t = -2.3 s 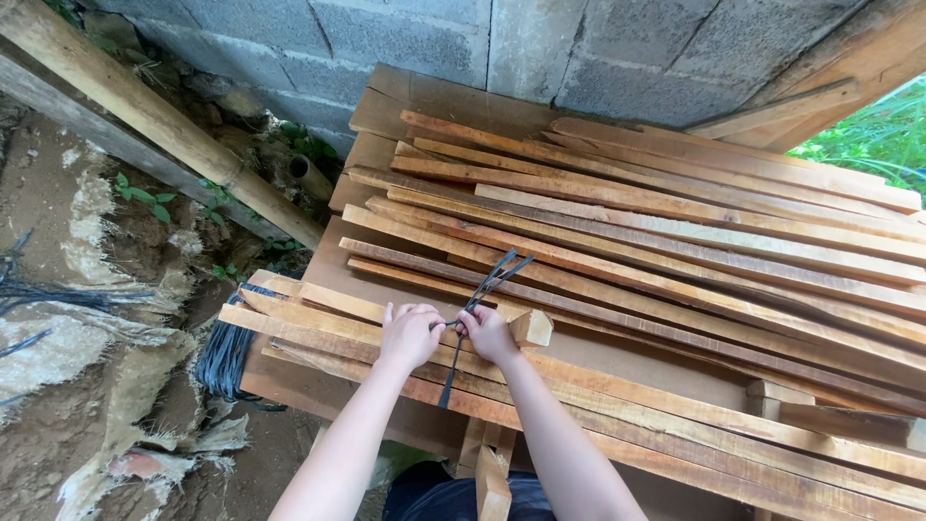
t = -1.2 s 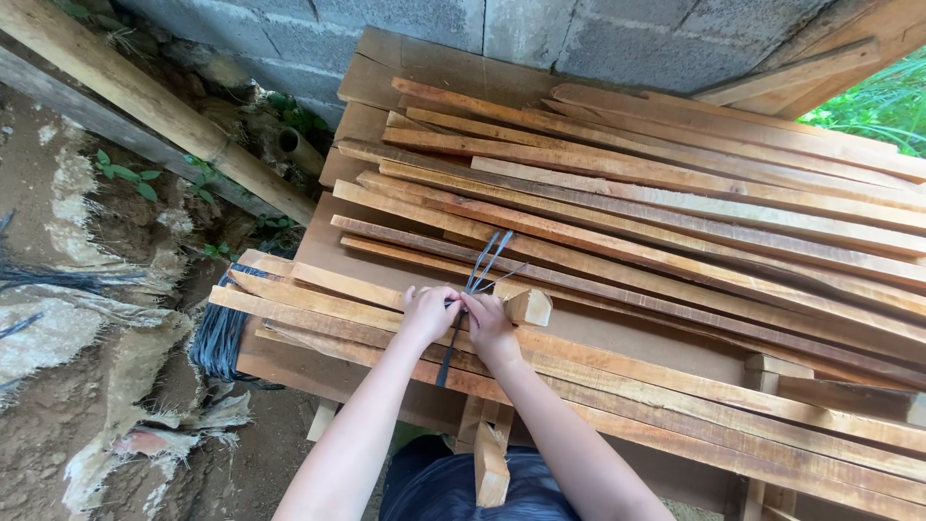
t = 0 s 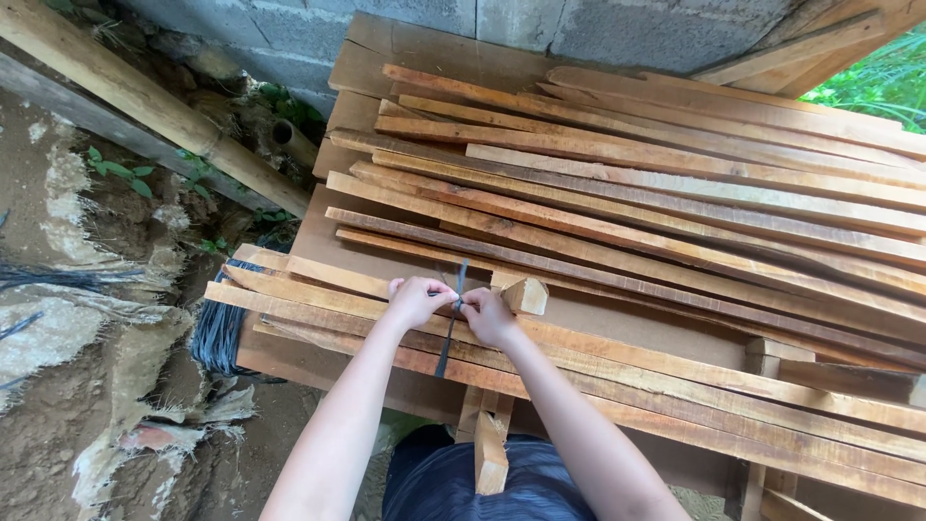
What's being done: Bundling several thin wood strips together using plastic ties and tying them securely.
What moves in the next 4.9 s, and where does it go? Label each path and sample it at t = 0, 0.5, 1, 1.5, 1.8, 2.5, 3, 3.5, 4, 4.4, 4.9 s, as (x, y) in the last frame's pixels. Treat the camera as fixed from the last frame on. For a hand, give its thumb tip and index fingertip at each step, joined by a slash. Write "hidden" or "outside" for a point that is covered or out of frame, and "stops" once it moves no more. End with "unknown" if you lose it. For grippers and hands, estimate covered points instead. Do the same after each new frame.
black plastic tie: (457, 305) (452, 305) (452, 313) (450, 302) (454, 294) (459, 297) (452, 308) (452, 308) (456, 305) (459, 300) (456, 281)
left hand: (456, 295)/(452, 300) (449, 296)/(449, 296) (439, 287)/(435, 287) (440, 273)/(434, 272) (455, 294)/(450, 296) (457, 294)/(448, 300) (400, 346)/(380, 378) (412, 333)/(421, 339) (414, 348)/(359, 371) (444, 313)/(437, 299) (458, 294)/(455, 297)
right hand: (461, 307)/(461, 305) (460, 309)/(455, 299) (471, 332)/(463, 319) (450, 278)/(447, 282) (456, 266)/(449, 273) (455, 262)/(449, 270) (423, 306)/(461, 317) (421, 321)/(470, 327) (454, 288)/(460, 275) (457, 282)/(457, 281) (457, 264)/(451, 276)

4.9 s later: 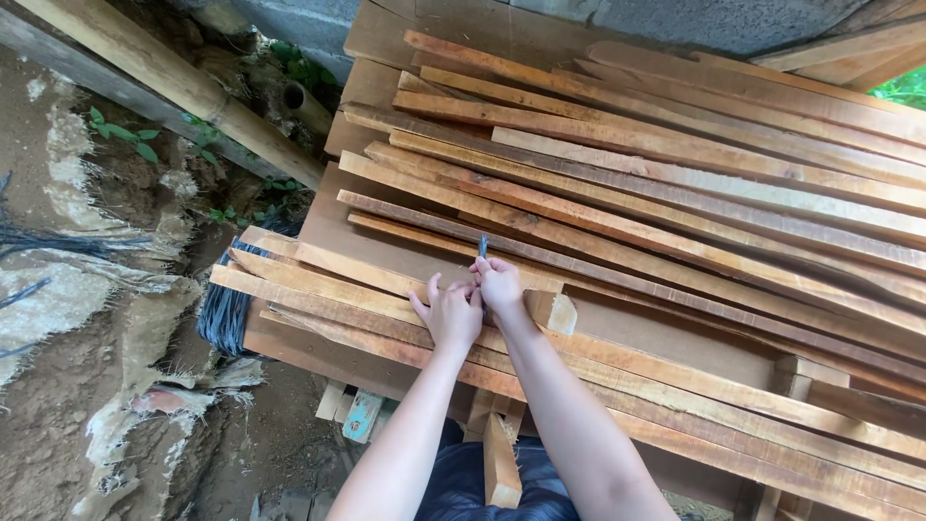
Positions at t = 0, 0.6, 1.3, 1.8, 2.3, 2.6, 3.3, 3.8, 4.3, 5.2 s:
black plastic tie: (479, 278) (481, 274) (479, 315) (479, 315) (479, 315) (479, 315) (479, 315) (479, 315) (500, 295) (462, 320)
bundle of thin wood strips: (619, 394) (619, 394) (628, 398) (625, 392) (631, 392) (635, 388) (624, 379) (619, 383) (619, 370) (619, 370)
left hand: (480, 291)/(476, 294) (477, 293)/(475, 297) (433, 338)/(397, 348) (424, 324)/(433, 340) (438, 340)/(446, 346) (447, 345)/(473, 340) (460, 345)/(467, 342) (463, 353)/(385, 340) (504, 370)/(484, 316) (391, 324)/(342, 355)
right hand: (479, 257)/(472, 269) (479, 258)/(474, 268) (440, 311)/(489, 310) (438, 314)/(484, 305) (458, 355)/(490, 293) (456, 336)/(496, 296) (457, 333)/(497, 291) (459, 333)/(493, 285) (518, 258)/(506, 266) (409, 317)/(425, 264)

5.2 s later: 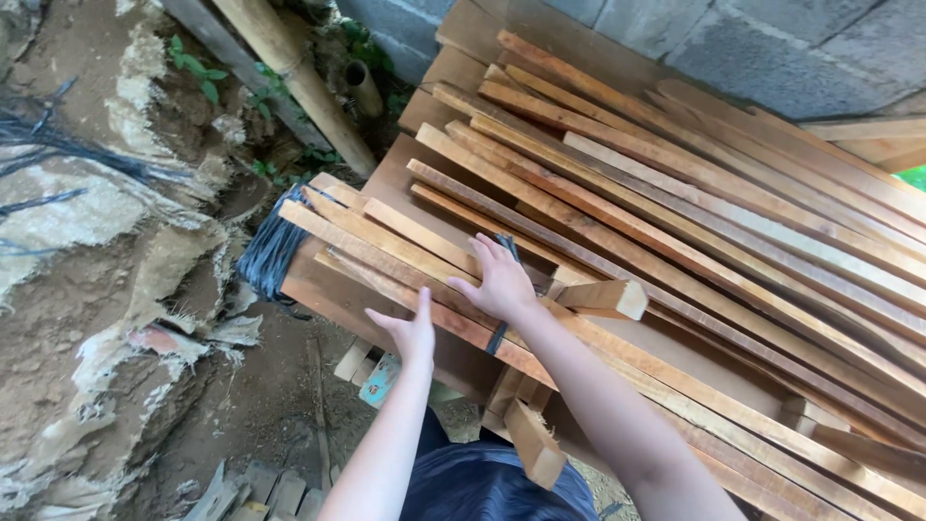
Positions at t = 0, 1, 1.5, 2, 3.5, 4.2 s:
black plastic tie: hidden hidden (330, 276) (290, 271) (645, 382) (716, 474)
left hand: (425, 289)/(366, 310) (261, 259)/(263, 256) (281, 264)/(275, 257) (272, 262)/(254, 251) (567, 355)/(520, 295) (639, 482)/(690, 422)
right hand: (450, 282)/(475, 238) (298, 256)/(316, 263) (320, 270)/(319, 262) (299, 282)/(297, 285) (666, 422)/(668, 400) (688, 481)/(658, 497)

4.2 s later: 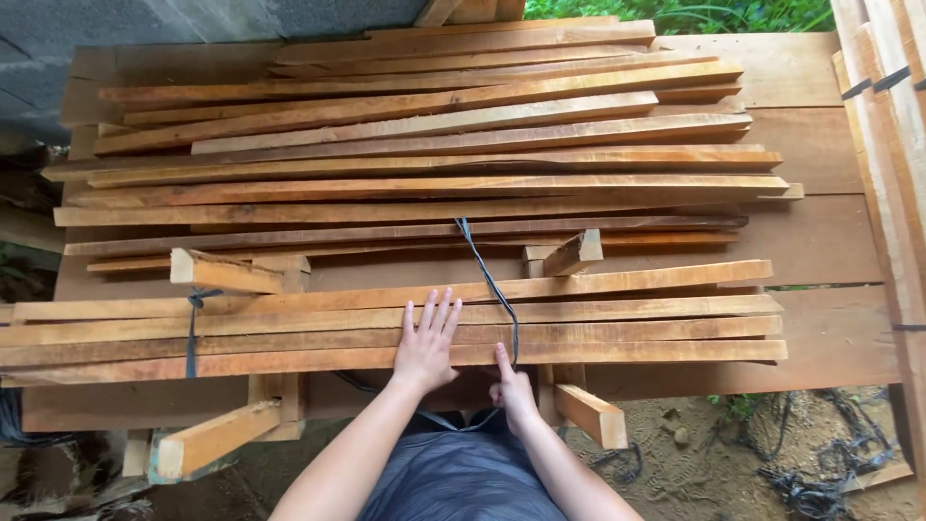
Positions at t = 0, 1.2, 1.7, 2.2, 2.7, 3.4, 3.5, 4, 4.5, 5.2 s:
black plastic tie: (514, 326) (514, 326) (514, 326) (514, 326) (532, 348) (514, 335) (512, 375) (525, 427) (469, 268) (471, 262)
bundle of thin wood strips: (391, 331) (415, 316) (403, 318) stops
left hand: (454, 374)/(455, 300) (513, 278)/(487, 297) (512, 275)/(483, 284) (466, 358)/(475, 278) (462, 351)/(479, 278) (464, 356)/(480, 281) (464, 355)/(476, 288) (465, 357)/(478, 282) (467, 362)/(477, 284) (488, 270)/(484, 288)
right hand: (500, 347)/(493, 375) (522, 324)/(502, 324) (521, 323)/(506, 319) (516, 315)/(502, 313) (514, 339)/(496, 361) (527, 350)/(519, 349) (525, 390)/(518, 387) (538, 432)/(532, 433) (496, 355)/(495, 351) (482, 362)/(492, 353)

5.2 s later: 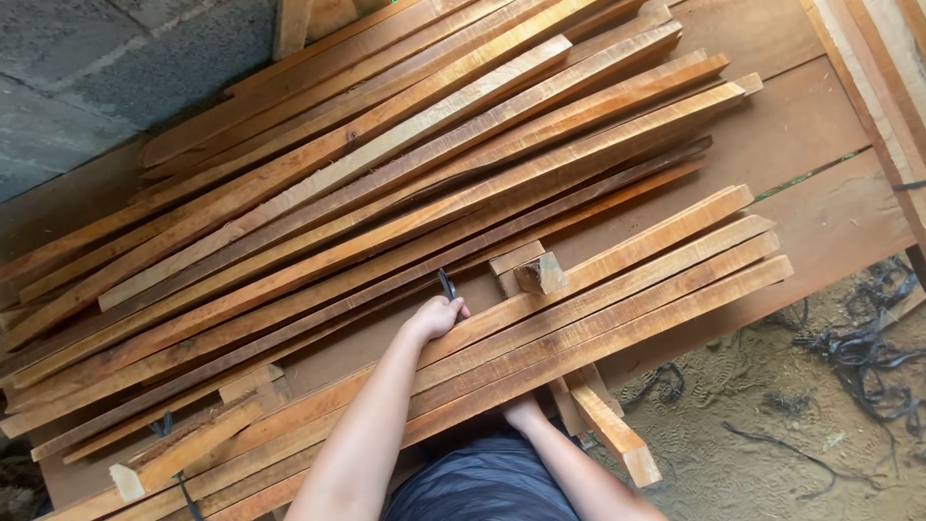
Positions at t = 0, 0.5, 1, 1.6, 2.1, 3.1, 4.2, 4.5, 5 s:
black plastic tie: (447, 289) (449, 298) (454, 302) (480, 293) (461, 302) (462, 313) (454, 311) (463, 323) (450, 312)
left hand: (465, 303)/(468, 320) (447, 280)/(457, 296) (462, 302)/(468, 312) (448, 299)/(453, 305) (425, 283)/(445, 291) (458, 319)/(460, 321) (461, 319)/(457, 326) (455, 313)/(458, 321) (446, 304)/(455, 313)
right hand: (494, 389)/(501, 373) (491, 404)/(493, 400) (496, 408)/(494, 415) (474, 326)/(466, 315) (456, 324)/(453, 327) (462, 314)/(465, 324) (476, 339)/(481, 330) (466, 339)/(463, 336) (452, 329)/(452, 324)

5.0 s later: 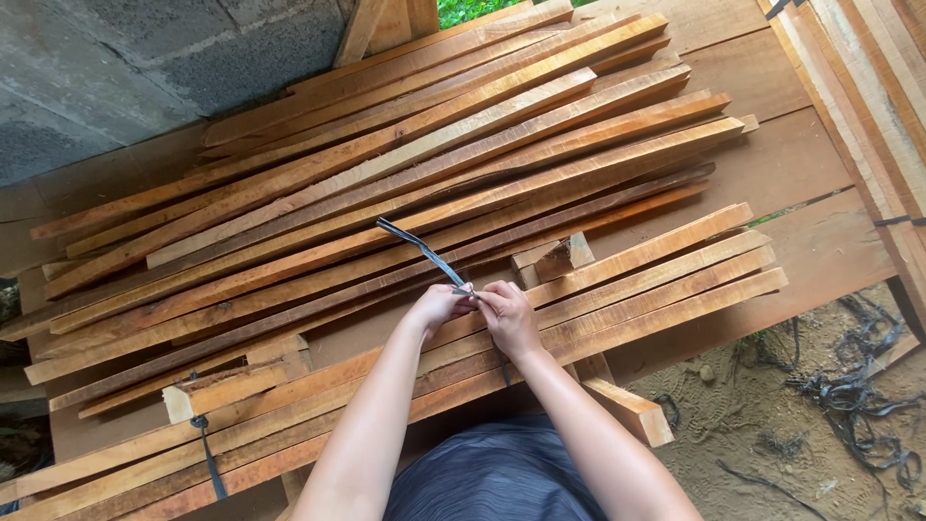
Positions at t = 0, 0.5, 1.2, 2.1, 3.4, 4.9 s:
black plastic tie: (470, 294) (482, 300) stops
left hand: (469, 284)/(476, 294) (471, 268)/(474, 278) (484, 262)/(492, 281) (479, 275)/(483, 280) (488, 269)/(490, 281) (483, 271)/(490, 286)
right hand: (477, 301)/(477, 297) (492, 310)/(486, 312) (495, 321)/(493, 315) stops

